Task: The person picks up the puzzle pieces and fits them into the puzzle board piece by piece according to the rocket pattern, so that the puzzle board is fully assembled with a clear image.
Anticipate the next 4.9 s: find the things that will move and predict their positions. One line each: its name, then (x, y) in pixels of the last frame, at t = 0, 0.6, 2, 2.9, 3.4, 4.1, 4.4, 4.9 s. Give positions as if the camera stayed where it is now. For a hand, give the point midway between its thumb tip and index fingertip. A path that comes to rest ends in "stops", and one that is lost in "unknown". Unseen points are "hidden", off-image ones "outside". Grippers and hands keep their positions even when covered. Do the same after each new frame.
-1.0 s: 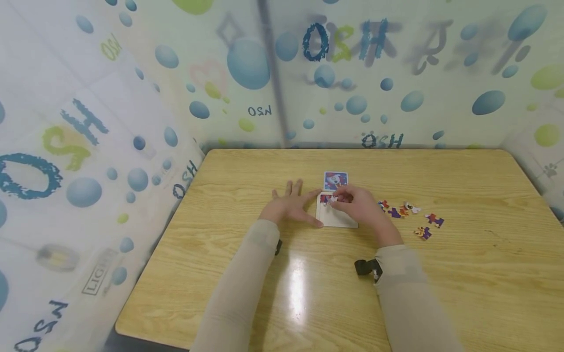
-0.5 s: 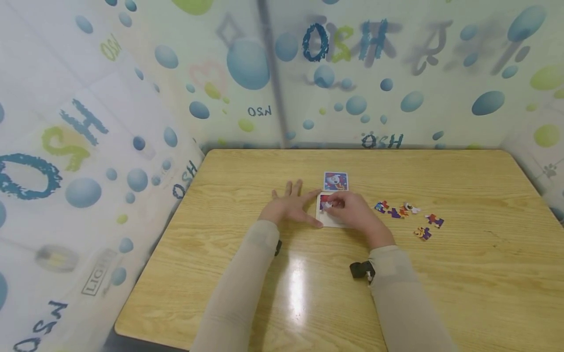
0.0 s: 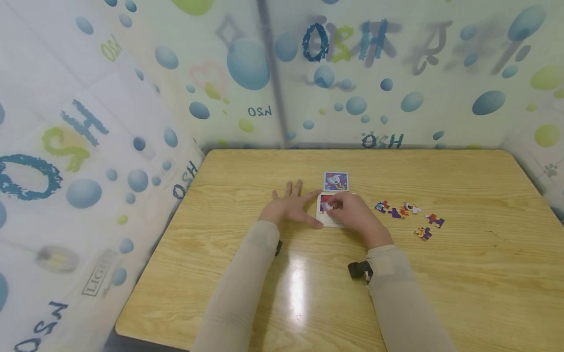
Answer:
right hand: (323, 207) (323, 208) (339, 192) (404, 190) (408, 208) (414, 194) (410, 199) (408, 200)

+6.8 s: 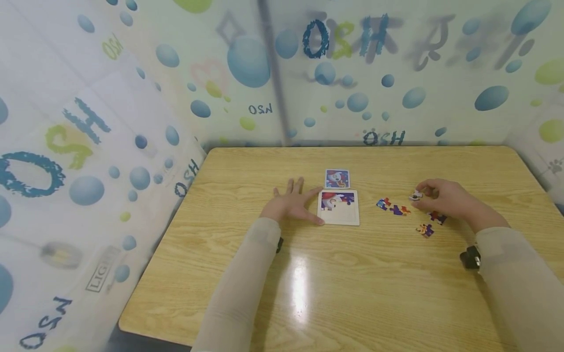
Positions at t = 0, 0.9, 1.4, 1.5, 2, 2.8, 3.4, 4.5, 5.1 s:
white puzzle piece with dark spot: (415, 196) (416, 196) (385, 189) (372, 189) (337, 201) stops
right hand: (410, 197) (411, 197) (377, 191) (365, 191) (333, 204) (332, 206) (332, 204) (413, 196) (428, 208)

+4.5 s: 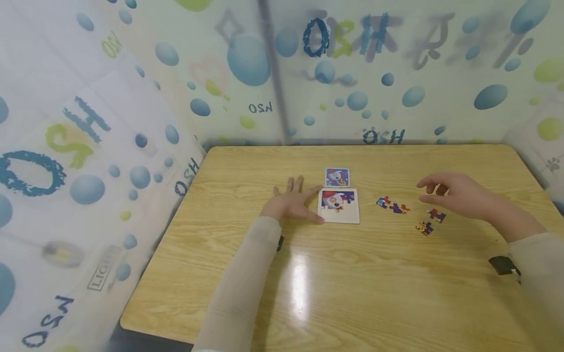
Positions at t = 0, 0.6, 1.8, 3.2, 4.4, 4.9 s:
red and purple puzzle piece: (436, 215) (436, 215) (436, 214) (438, 216) (415, 209) (377, 206)
right hand: (413, 194) (427, 206) (437, 218) (439, 219) (412, 212) (375, 210)

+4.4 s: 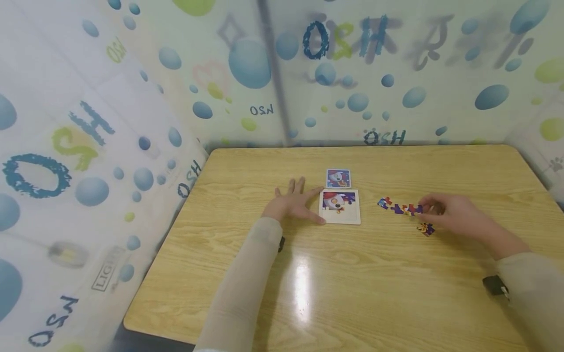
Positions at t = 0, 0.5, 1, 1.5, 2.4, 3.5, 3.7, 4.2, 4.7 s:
red and purple puzzle piece: (416, 209) (377, 207) (355, 205) (352, 204) stops
right hand: (413, 213) (376, 211) (356, 208) (349, 207) (346, 207) stops

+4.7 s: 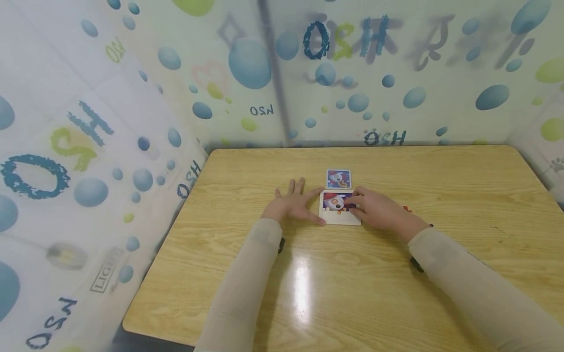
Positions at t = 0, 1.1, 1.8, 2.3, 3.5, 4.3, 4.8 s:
blue and red puzzle piece: hidden hidden (384, 204) (384, 204) (385, 203) (389, 198) (367, 203)
right hand: (342, 209) (343, 207) (369, 191) (383, 198) (381, 205) (384, 201) (363, 206)

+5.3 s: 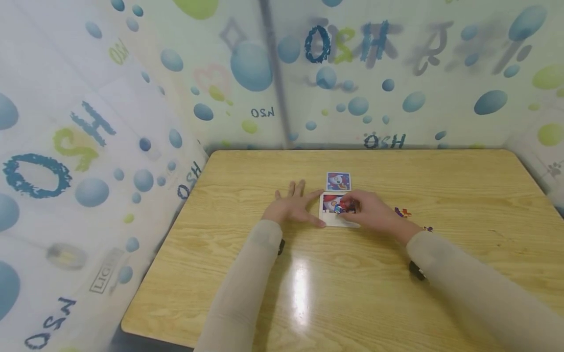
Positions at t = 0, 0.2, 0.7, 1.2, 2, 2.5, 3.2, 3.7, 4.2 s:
blue and red puzzle piece: (342, 208) (335, 209) (331, 213) stops
right hand: (336, 210) (330, 212) (326, 214) stops

